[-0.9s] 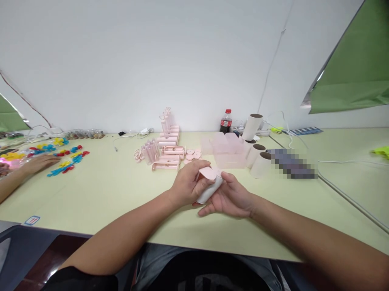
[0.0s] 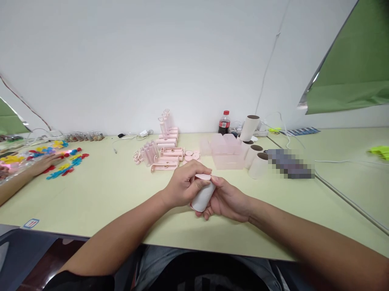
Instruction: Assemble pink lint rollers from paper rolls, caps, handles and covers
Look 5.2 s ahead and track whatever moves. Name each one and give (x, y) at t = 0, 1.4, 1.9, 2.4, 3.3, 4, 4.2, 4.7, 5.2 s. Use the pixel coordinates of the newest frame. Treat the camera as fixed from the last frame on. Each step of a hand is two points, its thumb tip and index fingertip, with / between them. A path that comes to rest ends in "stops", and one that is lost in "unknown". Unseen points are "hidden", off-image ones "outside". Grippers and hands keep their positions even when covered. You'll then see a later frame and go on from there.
white paper roll: (203, 196) (201, 194) (202, 195) (202, 193) (208, 180) (218, 171) (217, 171) (214, 173) (211, 178)
pink roller frame: (199, 191) (196, 190) (195, 192) (196, 188) (202, 182) (211, 174) (210, 174) (207, 175) (209, 186)
left hand: (209, 181)/(212, 175) (212, 189)/(212, 174) (212, 189)/(212, 174) (211, 189)/(210, 164) (204, 173)/(201, 157) (206, 174)/(200, 153) (206, 175)/(200, 153) (204, 175)/(199, 157) (146, 144)/(147, 141)
right hand: (209, 174)/(193, 193) (207, 175)/(190, 193) (207, 173)/(191, 193) (208, 174)/(193, 192) (202, 186)/(203, 174) (214, 173)/(208, 166) (211, 173)/(206, 166) (209, 178)/(206, 167) (213, 186)/(209, 178)

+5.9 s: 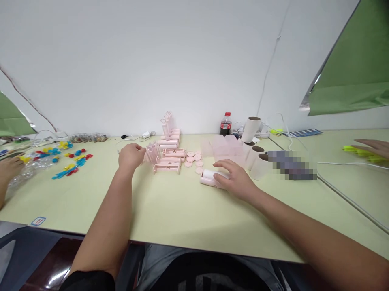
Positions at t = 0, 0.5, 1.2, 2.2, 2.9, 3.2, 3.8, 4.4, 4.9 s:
translucent pink handle: hidden (202, 163) (227, 171) (210, 178) (210, 185) (210, 184) (211, 184) (212, 171) (216, 172)
pink heart-shaped handle cap: hidden hidden hidden (202, 174) (203, 184) (202, 183) (203, 182) (196, 172) (197, 173)
left hand: (144, 151)/(142, 152) (187, 152)/(186, 160) (139, 161)/(138, 159) (207, 173)/(199, 177) (206, 186)/(194, 193) (207, 185)/(196, 192) (209, 183)/(196, 194) (201, 173)/(195, 184) (202, 172)/(199, 181)
right hand: (216, 175)/(212, 168) (211, 185)/(210, 160) (217, 176)/(219, 178) (208, 186)/(207, 184) (210, 189)/(204, 183) (211, 188)/(206, 182) (210, 187)/(206, 181) (222, 161)/(222, 167) (221, 170)/(221, 168)

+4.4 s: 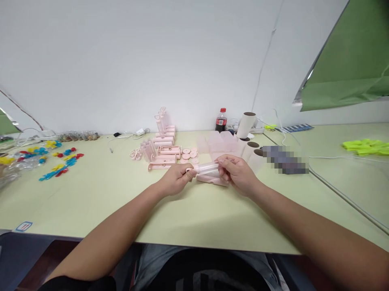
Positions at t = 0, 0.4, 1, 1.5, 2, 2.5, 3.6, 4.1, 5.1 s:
white paper roll: (210, 173) (210, 173) (210, 173) (220, 171) (230, 163) (228, 163) (226, 165) stops
pink roller frame: (211, 180) (211, 180) (211, 180) (213, 176) (220, 166) (217, 166) (215, 168) (214, 168) (213, 170)
translucent pink handle: (208, 168) (212, 169) (208, 169) (200, 165) (206, 168) (207, 170) (203, 171) stops
left hand: (197, 170)/(191, 181) (198, 170)/(196, 178) (201, 178)/(199, 169) (200, 173)/(195, 166) (203, 176)/(200, 171) (204, 176)/(202, 175) (202, 177)/(199, 171) stops
right hand: (218, 157)/(218, 163) (217, 167)/(217, 165) (214, 164)/(213, 160) (216, 166)/(210, 161) (225, 155)/(221, 156) (226, 156)/(221, 152) (218, 162)/(220, 153) (216, 163)/(219, 154) (215, 165)/(218, 154)

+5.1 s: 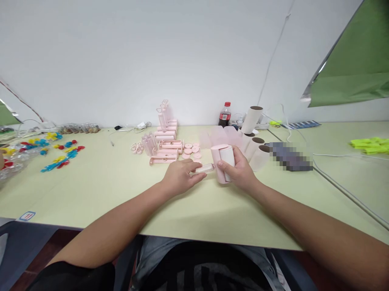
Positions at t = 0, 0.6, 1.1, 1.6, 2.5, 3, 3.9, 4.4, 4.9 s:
white paper roll: (228, 162) (227, 163) (224, 156) (226, 149) (222, 138) (215, 142) (211, 144) (210, 144) (256, 128)
pink roller frame: (218, 165) (217, 165) (213, 159) (215, 156) (222, 149) (217, 151) (213, 153) (212, 153) (250, 143)
translucent pink handle: (204, 169) (203, 170) (198, 162) (203, 162) (224, 170) (223, 171) (222, 174) (221, 174) hidden
left hand: (204, 174)/(201, 168) (206, 175)/(201, 169) (201, 168)/(198, 163) (204, 167)/(203, 165) (204, 175)/(204, 178) (203, 175)/(203, 178) (185, 158)/(187, 162) (190, 163)/(192, 166) (207, 153)/(208, 148)
right hand: (217, 161)/(221, 150) (217, 162)/(219, 150) (227, 149)/(231, 140) unknown

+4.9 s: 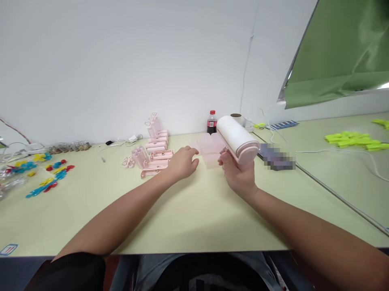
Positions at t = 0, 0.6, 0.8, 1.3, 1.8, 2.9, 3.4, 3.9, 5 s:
white paper roll: (235, 135) (226, 135) (226, 136) (203, 145) (191, 162) (192, 158) (197, 154) (196, 156) (199, 150)
pink roller frame: (232, 149) (225, 145) (225, 146) (207, 154) (196, 167) (198, 165) (201, 161) (201, 164) (202, 158)
translucent pink handle: hidden hidden hidden (216, 176) (211, 188) (214, 185) (219, 183) (220, 183) (211, 171)
pink heart-shaped handle cap: hidden hidden hidden (224, 191) (225, 200) (228, 201) (232, 198) (233, 199) (231, 203)
translucent pink cover: (204, 142) (204, 142) (200, 144) (194, 126) hidden (194, 149) (193, 146) (191, 152) (198, 149)
left hand: (196, 161)/(198, 156) (197, 140)/(191, 139) (199, 142)/(191, 140) (187, 120)/(185, 124) (186, 140)/(192, 138) (197, 137)/(200, 138) (198, 133)/(196, 139) (200, 137)/(198, 144) (225, 196)/(229, 198)
right hand: (223, 151)/(226, 151) (220, 150)/(221, 152) (219, 150)/(219, 151) (208, 161)/(208, 164) (199, 173)/(201, 178) (202, 168)/(202, 177) (207, 164)/(205, 173) (208, 166)/(205, 175) (206, 158)/(205, 167)

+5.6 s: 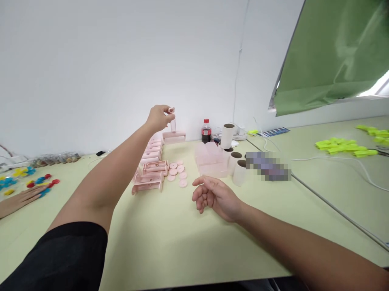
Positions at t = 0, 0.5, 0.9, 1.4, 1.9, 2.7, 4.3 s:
white paper roll: (174, 138) (172, 142) (171, 141) (171, 142) (169, 145) stops
pink roller frame: (174, 134) (171, 139) (170, 138) (171, 138) (169, 141) stops
translucent pink handle: (173, 124) (169, 130) stops
pink heart-shaped handle cap: (171, 111) (168, 121) (166, 121) stops
translucent pink cover: (174, 139) (172, 143) (171, 142) (171, 143) (169, 146) stops
white paper roll: (227, 136) (227, 136) (227, 136) (227, 136) (227, 136) (227, 136) (164, 187)
left hand: (174, 117)/(174, 116) (169, 125)/(168, 122) (166, 125)/(166, 121) (167, 125)/(166, 119) (152, 113)/(150, 113) (189, 161)/(191, 160) (161, 179)/(155, 167)
right hand: (202, 179)/(195, 186) (198, 185)/(194, 191) (199, 186)/(195, 191) (199, 184)/(195, 190) (197, 187)/(194, 191) (191, 197)/(192, 197) unknown

